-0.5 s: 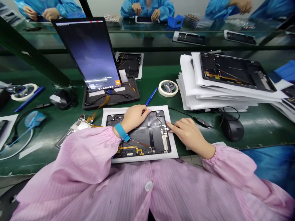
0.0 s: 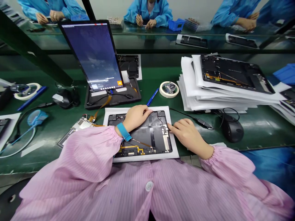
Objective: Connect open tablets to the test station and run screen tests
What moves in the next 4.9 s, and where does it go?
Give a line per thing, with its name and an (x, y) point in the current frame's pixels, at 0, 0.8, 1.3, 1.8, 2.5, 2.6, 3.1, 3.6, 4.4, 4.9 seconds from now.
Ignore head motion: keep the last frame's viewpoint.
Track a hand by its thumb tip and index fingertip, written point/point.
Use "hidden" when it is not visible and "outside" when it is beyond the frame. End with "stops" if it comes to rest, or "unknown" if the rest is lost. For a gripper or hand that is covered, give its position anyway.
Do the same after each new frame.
thick black USB cable: (175, 131) (175, 130) (173, 126) (174, 126) (174, 126) (175, 126) (176, 127) (177, 124) (177, 119) (177, 119)
small silver USB dongle: hidden hidden hidden hidden hidden hidden hidden hidden (179, 118) (172, 127)
left hand: (152, 110)/(147, 115) (152, 110)/(148, 115) (85, 79)/(85, 74) (82, 76)/(84, 72) (75, 51)/(80, 54) (90, 55)/(80, 51) (130, 83)/(128, 79) (151, 109)/(147, 112) stops
right hand: (172, 129)/(166, 125) (170, 129)/(166, 125) (171, 130)/(168, 125) (171, 130)/(169, 124) (171, 129)/(168, 124) (171, 129)/(168, 124) (173, 128)/(169, 123) (172, 112)/(171, 110) (182, 121)/(172, 113) (173, 124)/(173, 126)

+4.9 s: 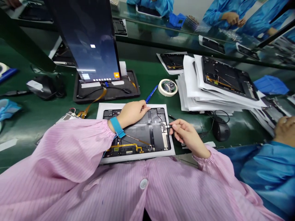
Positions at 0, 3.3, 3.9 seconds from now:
right hand: (172, 124)/(171, 125) (179, 124)/(177, 126) (197, 121)/(188, 121)

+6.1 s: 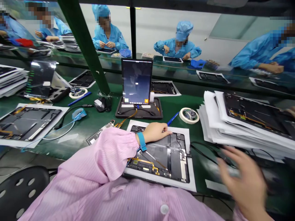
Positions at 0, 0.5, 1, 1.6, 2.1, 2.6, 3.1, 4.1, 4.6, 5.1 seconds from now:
open black tablet on white sheet: (159, 155) (159, 155) (159, 155) (159, 155) (159, 155) (159, 155) (152, 154) (154, 111) (155, 89) (155, 89)
open black tablet on white sheet: hidden hidden hidden hidden hidden hidden hidden hidden (158, 66) (196, 121)
blue pen: (172, 118) (172, 118) (175, 117) (203, 148) (205, 149) (167, 116) stops
orange flex ribbon cable: hidden hidden (134, 137) (139, 142) (137, 143) (138, 141) (139, 141) (131, 113) (133, 113) (129, 107)
left hand: (172, 133)/(165, 133) (171, 134)/(165, 133) (124, 100)/(121, 95) (148, 141)/(142, 139) (141, 143)/(141, 145) (142, 142)/(142, 144) (142, 140)/(142, 142) (133, 109)/(135, 109) (133, 110)/(136, 110) (130, 106)/(131, 106)
right hand: (220, 161)/(223, 150) (195, 157)/(193, 154) (177, 117)/(176, 116) (185, 142)/(189, 146) (187, 136)/(187, 138) (179, 98)/(183, 94) (156, 132)/(161, 129) unknown

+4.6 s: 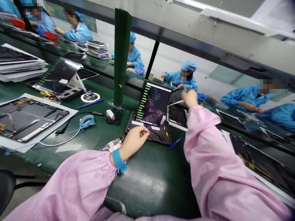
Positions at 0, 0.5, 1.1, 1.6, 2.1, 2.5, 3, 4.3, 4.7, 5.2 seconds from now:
open black tablet on white sheet: (176, 95) (208, 161) (157, 180) (157, 183) stops
thick black USB cable: hidden hidden (204, 188) (204, 188) (204, 188) (204, 188) (204, 188) (204, 205) (203, 205) (202, 204)
orange flex ribbon cable: (142, 133) (142, 127) (139, 160) (140, 163) (140, 164) (140, 164) (137, 159) hidden hidden hidden
left hand: (148, 133)/(150, 133) (148, 130)/(148, 129) (147, 163)/(147, 165) (144, 164)/(145, 166) (147, 168)/(145, 168) (148, 169)/(146, 169) (153, 134)/(153, 127) (179, 166)/(172, 165) stops
right hand: (180, 87)/(181, 87) (242, 198)/(246, 203) (152, 172)/(153, 172) (149, 166)/(151, 168) (150, 167)/(151, 168) (151, 168)/(152, 167) (151, 166)/(151, 167) (201, 204)/(201, 207) (199, 203)/(199, 204) (199, 203)/(197, 203)

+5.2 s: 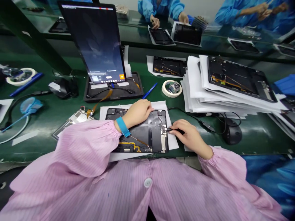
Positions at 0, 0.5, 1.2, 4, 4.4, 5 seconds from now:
open black tablet on white sheet: (241, 78) (241, 78) (241, 78) hidden (251, 64) (251, 64)
thick black USB cable: (172, 130) (171, 129) (173, 130) (176, 135) (176, 135) (171, 129)
left hand: (153, 108)/(150, 110) (155, 108)/(151, 110) (153, 109)/(149, 112) (90, 61)/(90, 59) (153, 110)/(151, 109) (122, 73)/(118, 61)

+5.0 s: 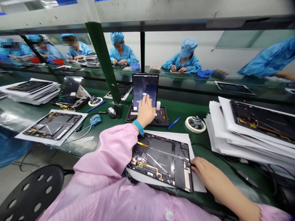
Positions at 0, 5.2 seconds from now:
thick black USB cable: (195, 166) (203, 163)
left hand: (156, 110)/(155, 103) (175, 138)/(170, 139)
right hand: (193, 168)/(192, 169) (219, 168)/(217, 163)

